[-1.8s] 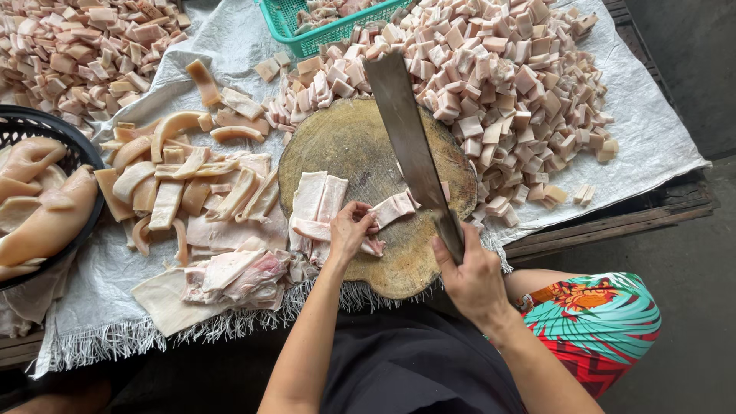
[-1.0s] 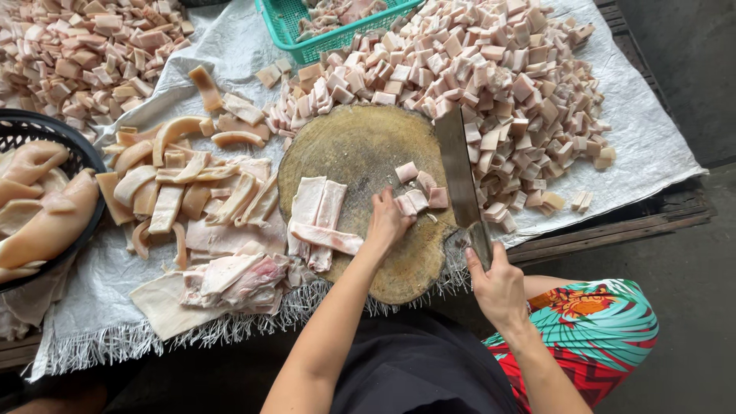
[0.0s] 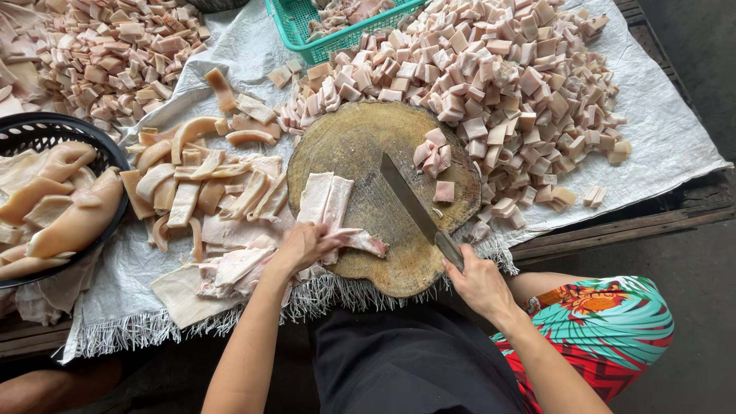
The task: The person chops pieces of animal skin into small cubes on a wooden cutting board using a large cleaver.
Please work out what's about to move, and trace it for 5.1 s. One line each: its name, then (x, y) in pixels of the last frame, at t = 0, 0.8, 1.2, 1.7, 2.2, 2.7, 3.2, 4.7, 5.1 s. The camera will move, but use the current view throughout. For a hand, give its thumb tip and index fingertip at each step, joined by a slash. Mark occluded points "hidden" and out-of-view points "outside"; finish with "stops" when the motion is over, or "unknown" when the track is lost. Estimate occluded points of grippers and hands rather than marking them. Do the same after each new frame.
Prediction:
large steel cleaver: (419, 209) (443, 168) (418, 192) (404, 187) (417, 179) (419, 167) (424, 204) (402, 209) (475, 205)
long pink skin strip: (347, 239) (390, 199) (381, 204) (381, 206) (376, 225) (390, 216) (390, 223) (378, 223) hidden
left hand: (340, 243)/(326, 236) (360, 210)/(357, 206) (354, 212)/(353, 209) (363, 230)/(364, 224) (354, 235)/(355, 231) (367, 224)/(365, 221) (367, 224)/(366, 223) (375, 216)/(375, 213) (426, 206)/(423, 201)
right hand: (445, 258)/(456, 248) (459, 240)/(471, 227) (435, 242)/(453, 238) (427, 232)/(441, 227) (437, 230)/(450, 225) (439, 252)/(452, 243) (445, 256)/(454, 253) (428, 264)/(436, 261) (485, 278)/(489, 280)

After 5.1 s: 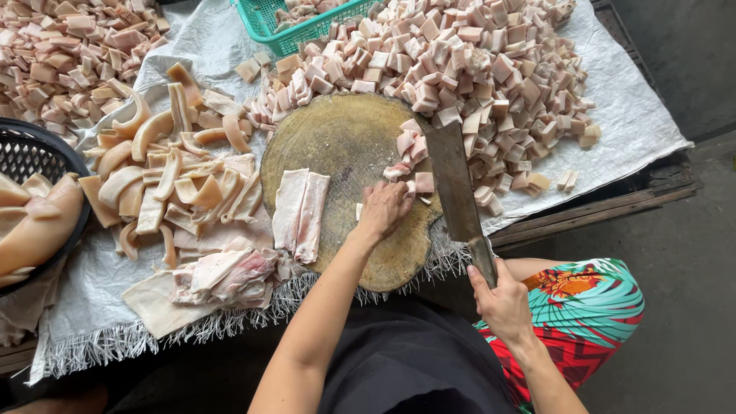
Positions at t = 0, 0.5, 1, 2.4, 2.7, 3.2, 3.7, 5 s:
large steel cleaver: (459, 195) (428, 229) (418, 244) (411, 212) (426, 207) (430, 206) (432, 207) (395, 153)
pale pink skin strip: (312, 216) (312, 216) (312, 216) (312, 216) (314, 202) (325, 210) (364, 206) (358, 217)
left hand: (410, 198)/(407, 192) (398, 208)/(395, 208) (393, 223)/(391, 215) (282, 200)/(278, 189) (324, 225)/(302, 206) (326, 227)/(306, 226) (360, 203)/(364, 205) (343, 226)/(338, 225)
right hand: (470, 269)/(474, 271) (452, 294)/(461, 283) (443, 301)/(459, 299) (438, 266)/(447, 265) (449, 263)/(462, 257) (454, 262)/(470, 259) (454, 268)/(468, 264) (420, 243)/(436, 233)

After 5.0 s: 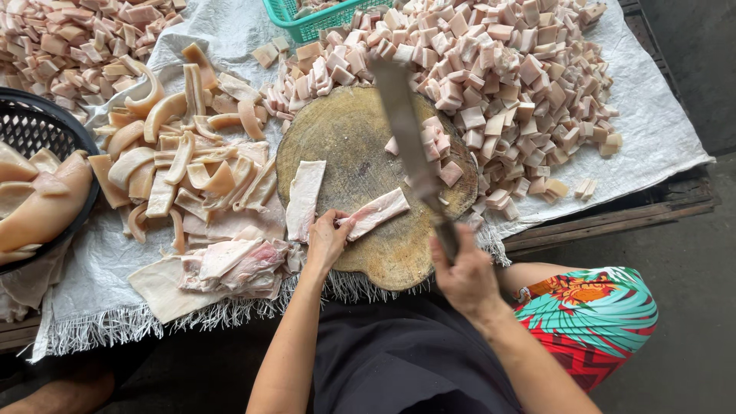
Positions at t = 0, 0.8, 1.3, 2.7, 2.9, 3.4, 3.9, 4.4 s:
large steel cleaver: (412, 149) (399, 198) (429, 149) (414, 218) (408, 191) (393, 205) (426, 203) (472, 186)
pale pink skin strip: (374, 213) (385, 206) (390, 208) (359, 209) (385, 203) (381, 209) hidden hidden
left hand: (352, 221)/(346, 219) (363, 211)/(362, 208) (371, 213)/(372, 213) (351, 206)/(353, 202) (379, 203)/(379, 201) (365, 204)/(362, 201) (375, 202)/(376, 201) (450, 177)/(428, 131)
right hand: (433, 242)/(448, 232) (422, 247)/(438, 238) (450, 227)/(463, 222) (440, 276)/(456, 269) (433, 252)/(445, 245) (419, 259)/(435, 249) (454, 269)/(461, 267) (478, 247)/(487, 247)

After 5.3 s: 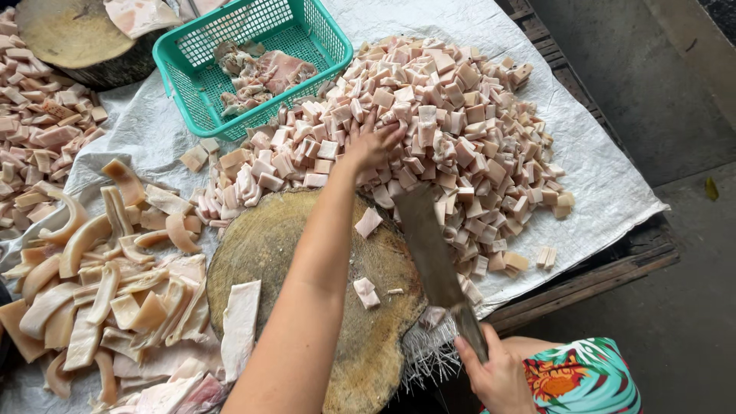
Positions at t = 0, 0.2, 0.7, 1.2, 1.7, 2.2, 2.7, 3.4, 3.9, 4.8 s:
large steel cleaver: (437, 265) (409, 336) (429, 241) (413, 307) (400, 323) (349, 302) (360, 303) (360, 306) (354, 324) (361, 324)
wide white skin strip: (239, 328) (239, 328) (239, 336) (243, 316) (335, 320) (331, 324) (334, 325) (335, 327) stops
left hand: (400, 138)/(395, 121) (372, 133)/(373, 131) (231, 338)/(216, 327) (247, 339)/(236, 324) (310, 343)/(306, 336) (299, 347)/(295, 336) (306, 343)/(304, 331) (313, 342)/(311, 331) (311, 343)/(310, 337) (318, 339)/(317, 333)
right hand: (459, 341)/(465, 333) (449, 390)/(456, 364) (449, 324)/(462, 311) (436, 389)/(451, 373) (423, 395)/(436, 379) (383, 376)/(402, 358) (395, 388)/(407, 367) (393, 388)/(406, 373) (387, 386)/(406, 372) (397, 394)/(407, 383)

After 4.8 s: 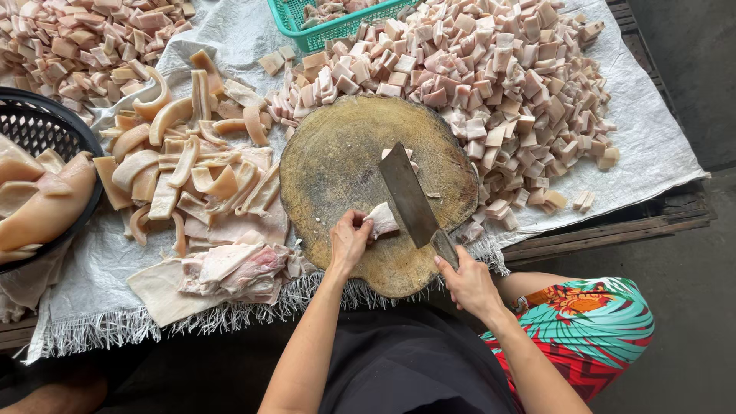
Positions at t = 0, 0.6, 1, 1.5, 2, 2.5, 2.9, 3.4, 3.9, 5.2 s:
large steel cleaver: (414, 204) (392, 208) (411, 208) (405, 156) (378, 205) (463, 182) (475, 189) (468, 191) (455, 184) (414, 191)
thick tan skin strip: (263, 190) (263, 190) (263, 190) (263, 190) (263, 190) (263, 190) (263, 190) (263, 190) (263, 190) (352, 206)
handful of white skin chunks: (398, 173) (398, 173) (398, 173) (398, 173) (398, 173) (405, 163) (437, 87) outside hidden hidden
left hand: (369, 221)/(368, 219) (376, 220)/(374, 219) (352, 223)/(354, 206) (380, 232)/(364, 207) (381, 239)/(375, 231) (403, 212)/(377, 171) (429, 132)/(421, 103) (470, 16)/outside (215, 220)/(216, 214) (328, 223)/(334, 225)
right hand: (438, 260)/(445, 259) (414, 261)/(429, 252) (432, 266)/(440, 264) (433, 252)/(443, 241) (401, 262)/(416, 258) (469, 242)/(482, 236) (472, 248)/(480, 252) (473, 250)/(484, 249) (465, 243)/(473, 243) (429, 251)/(442, 245)

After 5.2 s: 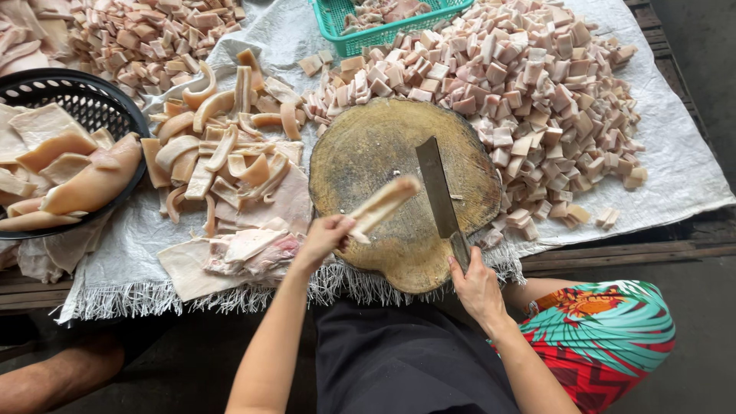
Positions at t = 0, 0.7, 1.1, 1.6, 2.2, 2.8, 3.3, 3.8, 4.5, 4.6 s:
large steel cleaver: (440, 198) (418, 177) (408, 202) (397, 183) (398, 189) (422, 168) (416, 193) (404, 205) (395, 207) (403, 201)
thick tan skin strip: (379, 207) (381, 219) (373, 223) (376, 222) (376, 223) (390, 214) (389, 211) (382, 213) (379, 216) (373, 215)
left hand: (354, 221)/(359, 224) (349, 225)/(348, 217) (348, 224)/(346, 217) (350, 227)/(348, 220) (356, 226)/(355, 220) (369, 216)/(368, 211) (371, 210)/(369, 209) (371, 211)/(369, 209) (369, 210)/(365, 208) (358, 213)/(356, 198)
right hand: (451, 258)/(463, 254) (441, 249)/(453, 238) (426, 252)/(441, 249) (418, 248)/(431, 242) (420, 259)/(433, 250) (440, 250)/(452, 243) (436, 255)/(446, 249) (429, 261)/(437, 260) (420, 263)/(433, 268) (426, 261)/(435, 258)

